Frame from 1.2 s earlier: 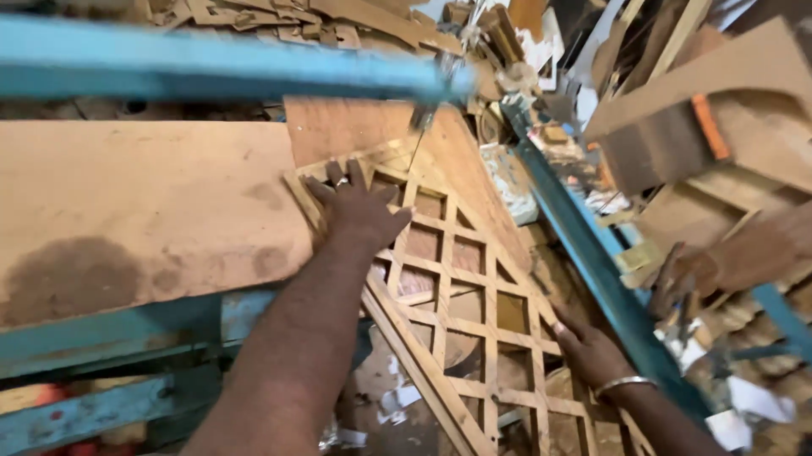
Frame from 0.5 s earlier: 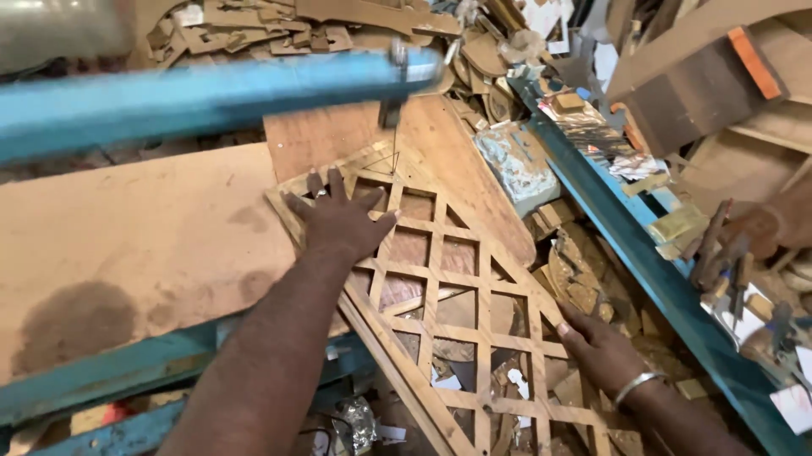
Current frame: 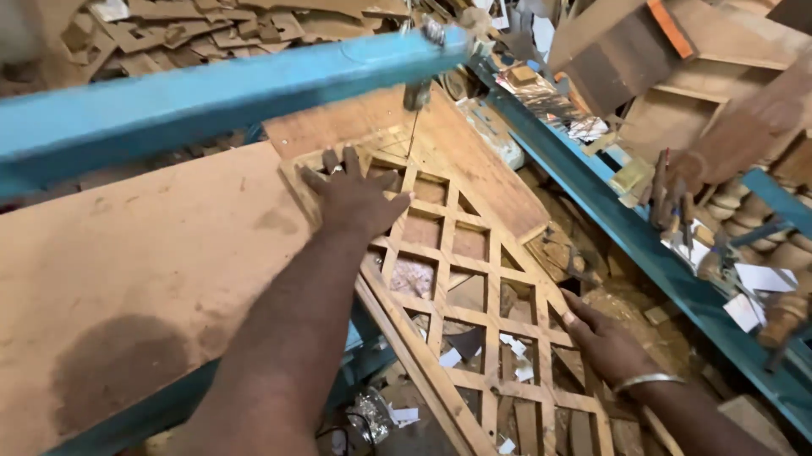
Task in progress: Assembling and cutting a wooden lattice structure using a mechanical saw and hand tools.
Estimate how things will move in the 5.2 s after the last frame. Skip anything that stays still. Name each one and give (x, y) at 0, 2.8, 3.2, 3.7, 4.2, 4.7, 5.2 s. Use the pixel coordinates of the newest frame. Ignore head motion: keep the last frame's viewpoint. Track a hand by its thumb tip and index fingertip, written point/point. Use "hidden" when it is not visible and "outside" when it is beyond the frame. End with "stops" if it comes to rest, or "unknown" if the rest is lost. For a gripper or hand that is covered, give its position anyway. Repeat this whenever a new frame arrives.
wooden lattice panel: (467, 317) (394, 369) (373, 364) (287, 359) (282, 347) (306, 382) outside
left hand: (407, 201)/(390, 177) (379, 249)/(384, 223) (380, 251)/(377, 229) (340, 227)/(342, 195) (350, 241)/(346, 210) (399, 244)/(391, 212) (379, 307)/(334, 336)
right hand: (564, 317)/(565, 291) (448, 384)/(461, 338) (422, 436)/(430, 390) outside/(390, 414) (522, 229)/(499, 212) (372, 194)/(328, 168) (378, 241)/(317, 226)

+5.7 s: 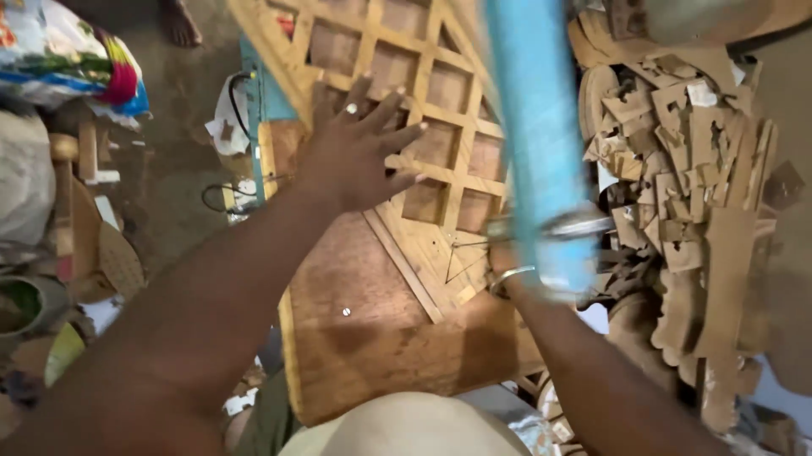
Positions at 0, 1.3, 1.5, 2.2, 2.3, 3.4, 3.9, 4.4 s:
wooden lattice panel: (374, 57) (377, 67) (378, 65) (357, 49) (357, 48) (319, 29) (319, 33) (325, 23)
left hand: (418, 173)/(420, 118) (408, 162)/(407, 131) (409, 161)/(406, 132) (409, 145)/(404, 125) (411, 149)/(405, 122) (416, 178)/(411, 151) (415, 178)/(409, 157) (418, 168)/(413, 142)
right hand: (491, 243)/(494, 235) (503, 246)/(508, 246) (502, 247)/(507, 245) (503, 265)/(507, 255) (502, 264)/(507, 254) (484, 258)/(492, 238) (484, 257)/(493, 233) (484, 221)/(497, 187)

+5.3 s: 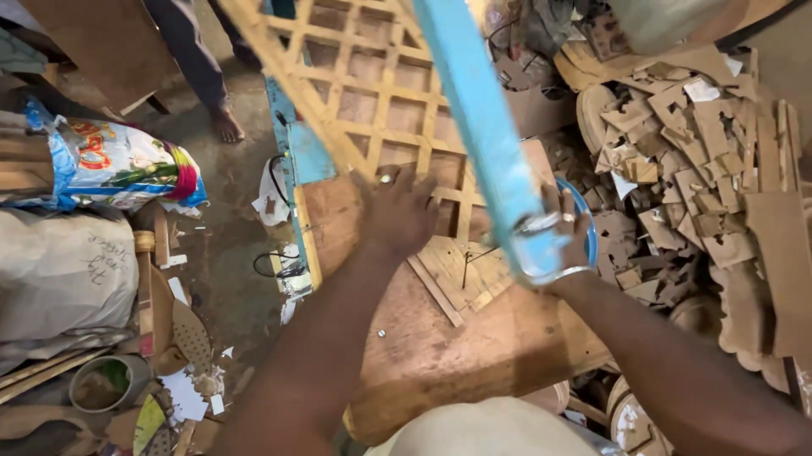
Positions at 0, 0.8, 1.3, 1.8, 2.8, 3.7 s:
wooden lattice panel: (362, 76) (413, 82) (408, 82) (376, 64) (288, 94) (283, 77)
left hand: (436, 204)/(431, 181) (450, 195)/(452, 177) (440, 193)/(446, 177) (433, 191)/(435, 171) (396, 201)/(393, 184) (400, 202)/(394, 178)
right hand: (518, 244)/(526, 216) (497, 277)/(504, 248) (579, 306)/(586, 296) (496, 289)/(500, 268) (428, 290)/(452, 251) (437, 306)/(442, 259)

